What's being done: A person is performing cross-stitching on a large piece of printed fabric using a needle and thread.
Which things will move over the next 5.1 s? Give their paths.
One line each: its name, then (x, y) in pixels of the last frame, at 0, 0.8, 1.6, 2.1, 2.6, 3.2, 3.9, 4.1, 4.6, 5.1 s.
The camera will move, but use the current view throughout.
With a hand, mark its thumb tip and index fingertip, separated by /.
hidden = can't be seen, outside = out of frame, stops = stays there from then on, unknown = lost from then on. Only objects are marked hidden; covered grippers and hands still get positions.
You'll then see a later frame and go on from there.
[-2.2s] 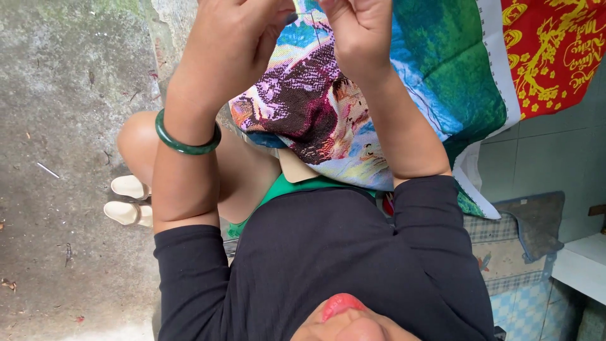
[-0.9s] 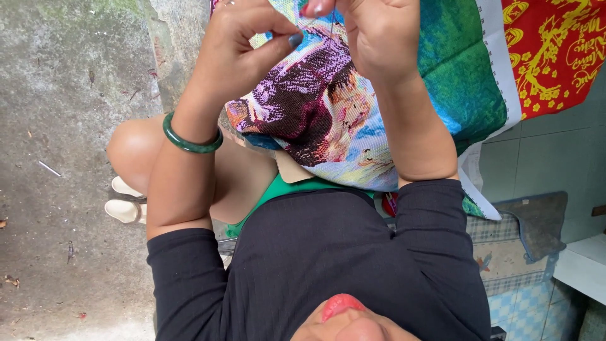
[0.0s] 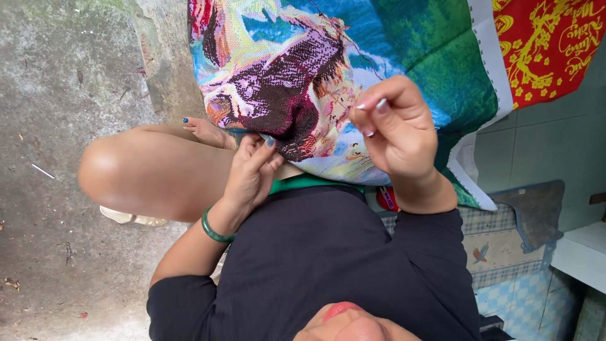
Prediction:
large printed cross-stitch fabric: (346, 81) (365, 63) (363, 71) (364, 74) stops
needle with dark thread: (352, 108) (328, 149) (340, 110) (341, 109) (342, 104) (338, 103) (339, 101) (339, 103) stops
left hand: (273, 139)/(268, 130) (323, 89)/(324, 83) (337, 94)/(326, 92) (339, 94)/(328, 92) (334, 87)/(329, 95) (336, 84)/(328, 91) (337, 82)/(330, 88) (343, 86)/(331, 86) (343, 95)/(331, 92) (348, 96)/(334, 94)
right hand: (377, 100)/(365, 107) (339, 145)/(332, 150) (369, 112)/(359, 112) (353, 108)/(346, 110) (347, 108)/(347, 104) (343, 106)/(343, 102) (345, 104)/(343, 101) (344, 105)/(344, 103) (345, 103)/(345, 105) (345, 103)/(346, 107)

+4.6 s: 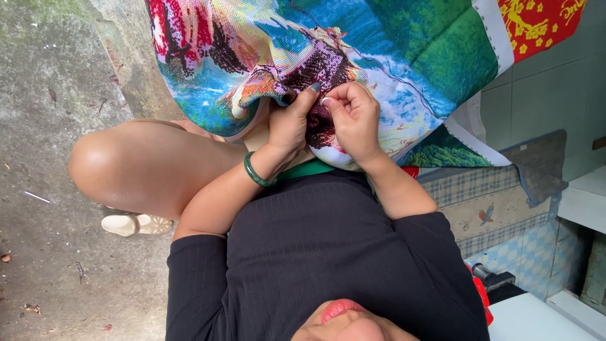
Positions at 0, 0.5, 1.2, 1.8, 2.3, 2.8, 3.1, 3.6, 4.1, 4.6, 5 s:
needle with dark thread: (320, 98) (324, 100) (337, 73) (409, 35) (324, 122) (326, 94) stops
left hand: (324, 88)/(311, 85) (329, 89)/(315, 87) (313, 100)/(313, 87) (313, 94)/(316, 84) (322, 92)/(308, 84) (325, 89)/(309, 81) (325, 89)/(309, 80) (326, 87)/(311, 80) stops
right hand: (327, 96)/(327, 98) (327, 96)/(329, 100) (339, 74)/(341, 76) (411, 31)/(415, 36) (337, 122)/(330, 116) (330, 101)/(330, 92) (333, 99)/(331, 91) (335, 99)/(332, 92) (334, 98)/(332, 92) (331, 97)/(331, 96) (330, 92)/(332, 97)

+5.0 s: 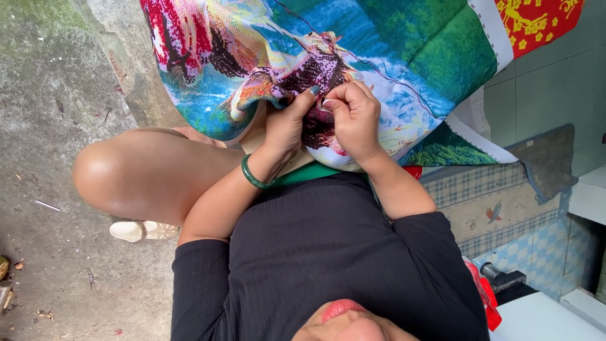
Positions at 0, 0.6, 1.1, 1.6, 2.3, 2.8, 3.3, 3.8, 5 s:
needle with dark thread: (321, 99) (313, 88) (317, 89) (409, 12) (322, 100) (323, 96) (324, 94) (320, 95) (345, 61)
left hand: (324, 91)/(309, 85) (304, 96)/(300, 82) (309, 98)/(308, 86) (306, 97)/(311, 87) (320, 87)/(306, 80) (321, 86)/(305, 81) (324, 89)/(307, 81) (323, 85)/(304, 78) (306, 95)/(311, 87)
right hand: (324, 96)/(326, 101) (321, 88)/(312, 81) (325, 92)/(319, 85) (419, 3)/(410, 16) (327, 102)/(326, 97) (329, 101)/(328, 97) (329, 99)/(327, 94) (324, 100)/(324, 96) (355, 50)/(359, 48)

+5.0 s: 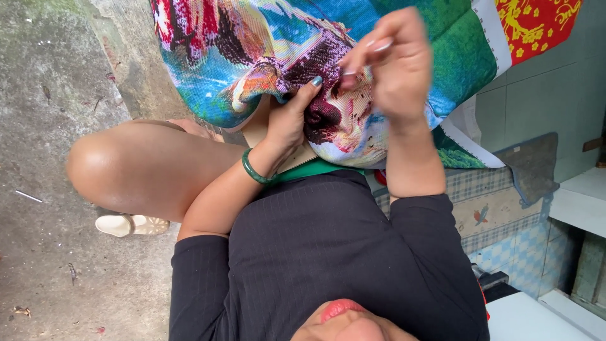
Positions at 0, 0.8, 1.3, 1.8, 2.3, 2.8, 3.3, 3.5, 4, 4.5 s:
needle with dark thread: (360, 52) (329, 92) (328, 90) (328, 87) stops
left hand: (313, 88)/(317, 80) (331, 92)/(312, 82) (331, 91)/(312, 82) (331, 87)/(311, 79) (330, 87)/(312, 80) (329, 87)/(311, 79) (328, 88)/(310, 80) (328, 86)/(310, 79) (340, 90)/(325, 75) (322, 75)/(307, 68)
right hand: (371, 41)/(374, 40) (334, 95)/(334, 90) (334, 90)/(332, 89) (334, 89)/(332, 86) (336, 93)/(332, 88) (335, 93)/(332, 90) (336, 92)/(332, 89) (336, 91)/(333, 88) (333, 83)/(332, 83) (331, 90)/(331, 85)

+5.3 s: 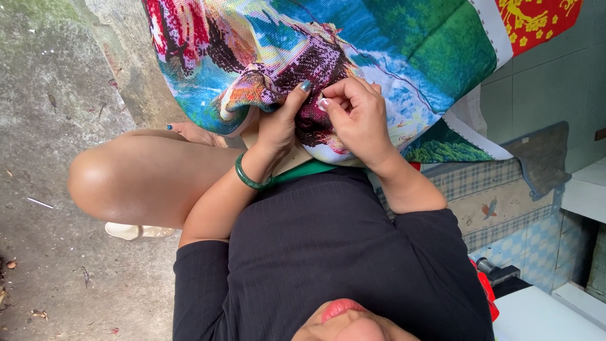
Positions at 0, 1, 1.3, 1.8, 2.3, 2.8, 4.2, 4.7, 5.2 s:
large printed cross-stitch fabric: (338, 57) (340, 58) (350, 58) (352, 54) (347, 55) (343, 56) (337, 56) (340, 55) (348, 47)
needle with dark thread: (320, 96) (320, 99) (331, 100) (345, 96) (322, 88) (318, 88) (332, 79) hidden hidden
left hand: (313, 83)/(299, 74) (328, 80)/(309, 77) (331, 86)/(333, 73) (335, 81)/(333, 69) (337, 59)/(309, 64) (329, 62)/(310, 66) (312, 88)/(312, 75) (315, 65)/(306, 65) (332, 86)/(319, 80)
right hand: (322, 104)/(324, 98) (321, 104)/(326, 98) (336, 105)/(340, 97) (348, 104)/(351, 98) (323, 90)/(328, 88) (319, 90)/(324, 88) (342, 75)/(338, 78) (349, 228)/(331, 201) unknown

